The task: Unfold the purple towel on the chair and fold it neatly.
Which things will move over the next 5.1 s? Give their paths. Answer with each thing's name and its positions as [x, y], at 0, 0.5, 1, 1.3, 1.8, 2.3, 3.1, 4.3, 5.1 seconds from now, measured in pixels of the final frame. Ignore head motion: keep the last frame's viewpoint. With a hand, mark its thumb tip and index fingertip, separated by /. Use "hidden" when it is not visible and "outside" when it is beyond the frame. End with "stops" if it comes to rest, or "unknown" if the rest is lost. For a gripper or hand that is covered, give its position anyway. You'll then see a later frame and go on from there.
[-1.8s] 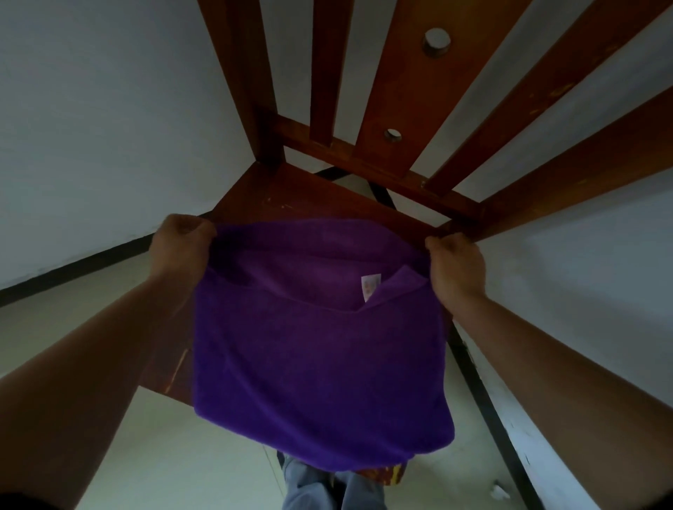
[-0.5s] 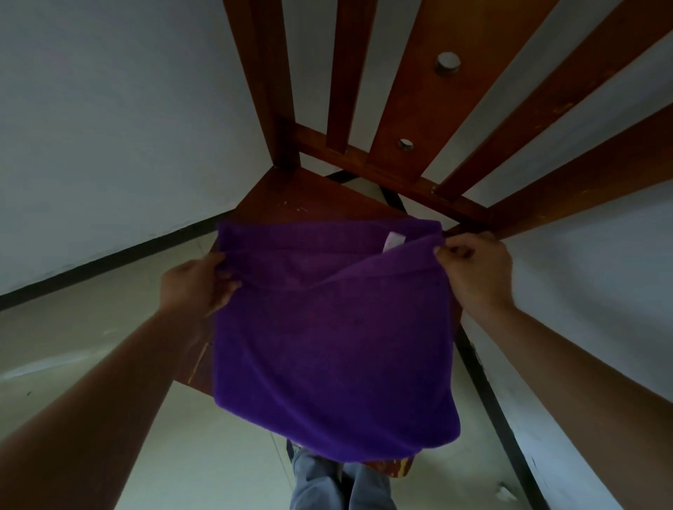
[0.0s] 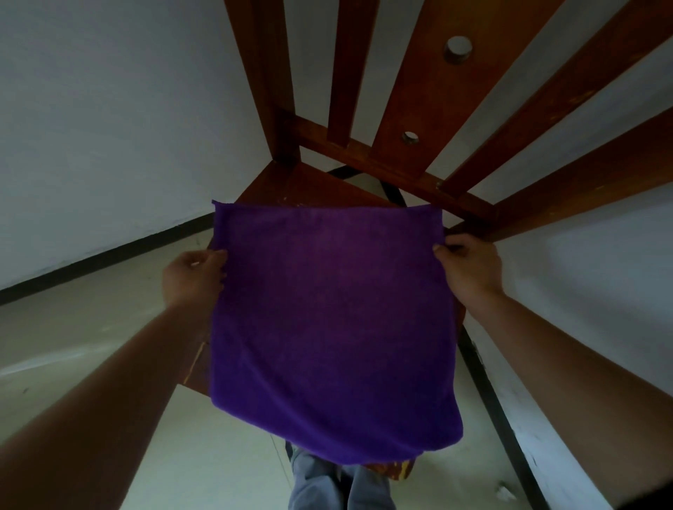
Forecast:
purple towel: [335, 326] [338, 328] [338, 329] [339, 329] [336, 335] [335, 333] [326, 301] [329, 307] [331, 313]
left hand: [222, 251]/[221, 256] [224, 305]/[209, 311] [228, 328]/[218, 327] [234, 319]/[225, 323] [205, 331]/[210, 335] [213, 323]/[200, 296] [242, 210]/[216, 191] [204, 405]/[199, 407] [215, 435]/[206, 442]
right hand: [437, 241]/[437, 240] [432, 291]/[435, 299] [420, 302]/[423, 309] [421, 300]/[423, 309] [452, 301]/[450, 307] [439, 280]/[445, 271] [417, 226]/[424, 214] [452, 411]/[443, 411] [443, 425]/[447, 426]

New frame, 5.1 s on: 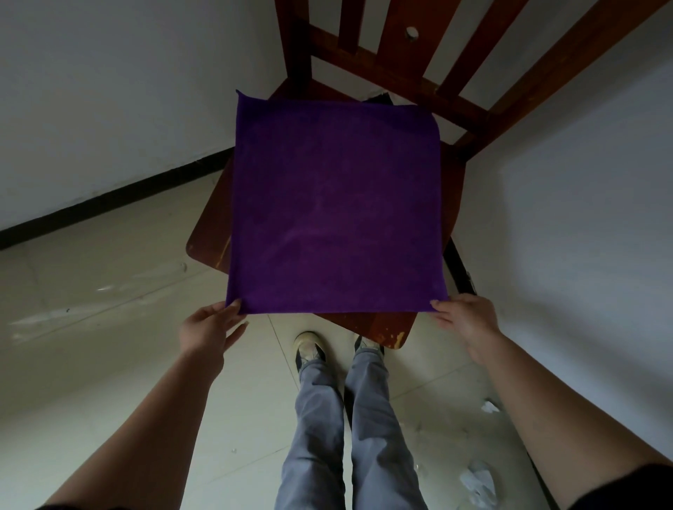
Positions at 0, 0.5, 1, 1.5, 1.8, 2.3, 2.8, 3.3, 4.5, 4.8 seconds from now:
purple towel: [336, 208] [339, 212] [339, 185] [337, 172] [336, 175] [346, 207] [336, 215] [283, 207] [290, 237] [272, 263]
left hand: [241, 304]/[234, 308] [223, 285]/[221, 272] [227, 169]/[227, 168] [244, 127]/[232, 119] [241, 198]/[234, 213] [251, 245]/[248, 245] [254, 253]/[256, 239] [240, 235]/[257, 233] [255, 246]/[261, 239] [225, 287]/[234, 280]
right hand: [430, 303]/[434, 305] [459, 279]/[453, 269] [451, 163]/[447, 160] [436, 137]/[444, 130] [437, 188]/[445, 202] [438, 236]/[445, 231] [401, 201]/[401, 198] [267, 227]/[271, 205] [324, 230]/[321, 222] [317, 242]/[308, 223]

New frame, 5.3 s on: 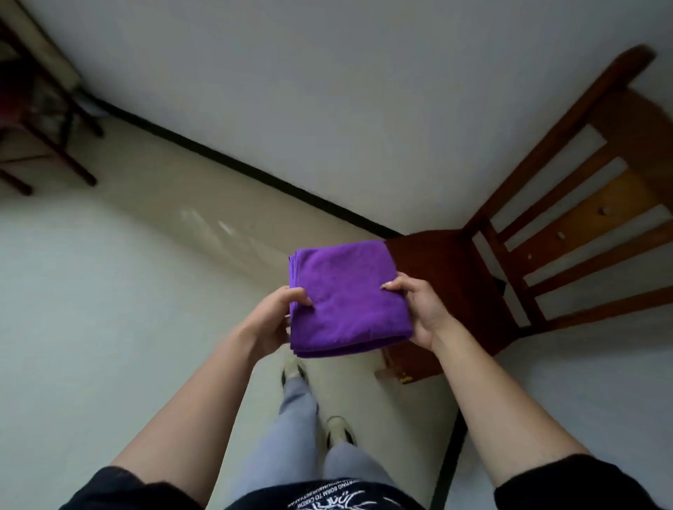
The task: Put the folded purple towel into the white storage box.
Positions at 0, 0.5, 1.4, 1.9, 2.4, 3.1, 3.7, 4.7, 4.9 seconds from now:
purple towel: [348, 299] outside hidden hidden hidden hidden hidden hidden hidden
left hand: [313, 305]/[311, 297] outside unknown
right hand: [383, 290]/[379, 277] [61, 356]/[63, 350] unknown

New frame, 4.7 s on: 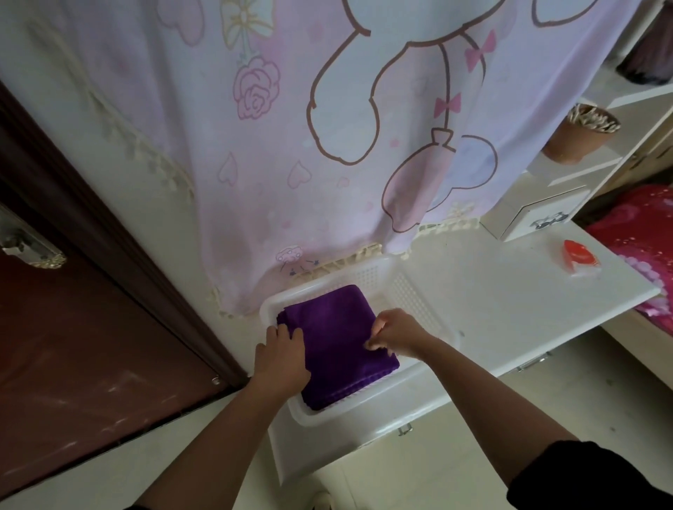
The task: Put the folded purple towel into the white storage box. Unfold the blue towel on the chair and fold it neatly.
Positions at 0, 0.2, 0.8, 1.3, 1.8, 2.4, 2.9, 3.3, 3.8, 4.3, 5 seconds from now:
left hand: [304, 366]/[300, 338] [309, 372]/[302, 342] [461, 401]/[468, 380] outside unknown
right hand: [368, 348]/[374, 341] [370, 367]/[372, 354] [515, 442]/[526, 425] unknown

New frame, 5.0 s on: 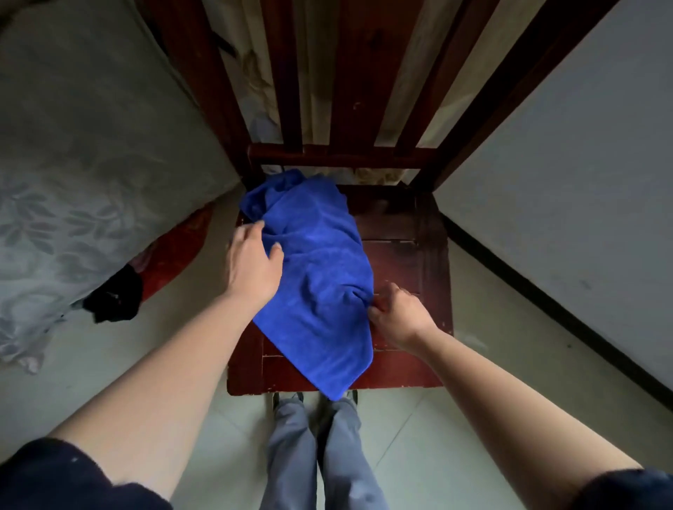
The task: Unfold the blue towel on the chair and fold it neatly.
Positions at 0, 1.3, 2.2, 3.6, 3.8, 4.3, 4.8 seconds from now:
blue towel: [313, 279] [318, 303] [303, 321] [375, 307] [422, 307] [465, 346] [414, 195]
left hand: [275, 242]/[256, 219] [272, 365]/[269, 360] [248, 362]/[246, 362] outside unknown
right hand: [369, 306]/[380, 302] [407, 355]/[400, 356] [345, 331]/[346, 333] outside outside unknown

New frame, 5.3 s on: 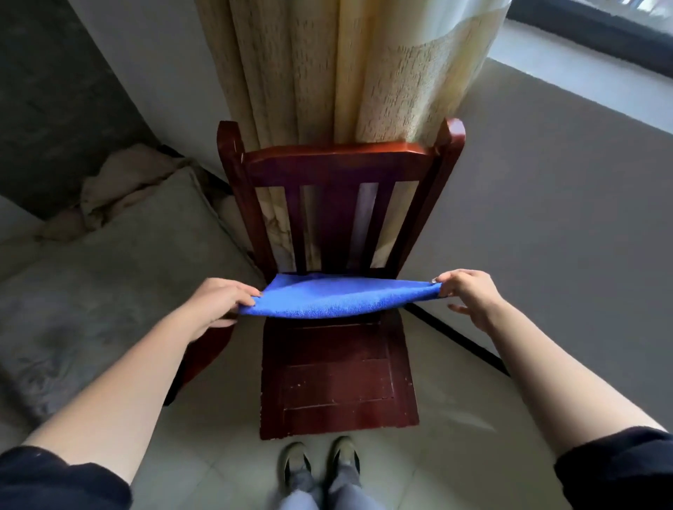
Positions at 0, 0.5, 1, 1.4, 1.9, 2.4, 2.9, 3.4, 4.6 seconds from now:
blue towel: [336, 295] [337, 366] [337, 371] [336, 368] [335, 366] stops
left hand: [251, 303]/[263, 295] [259, 430]/[276, 423] [277, 423]/[288, 418] [283, 332]/[279, 329] [279, 309]/[274, 313] [293, 320]/[284, 313] [281, 323]/[278, 323] [274, 302]/[273, 303] [275, 417]/[268, 425]
right hand: [445, 293]/[435, 284] [414, 415]/[416, 413] [401, 409]/[399, 409] [385, 327]/[380, 332] [381, 305]/[378, 304] [391, 317]/[388, 312] [394, 318]/[393, 317] [381, 290]/[381, 294] [400, 396]/[401, 398]

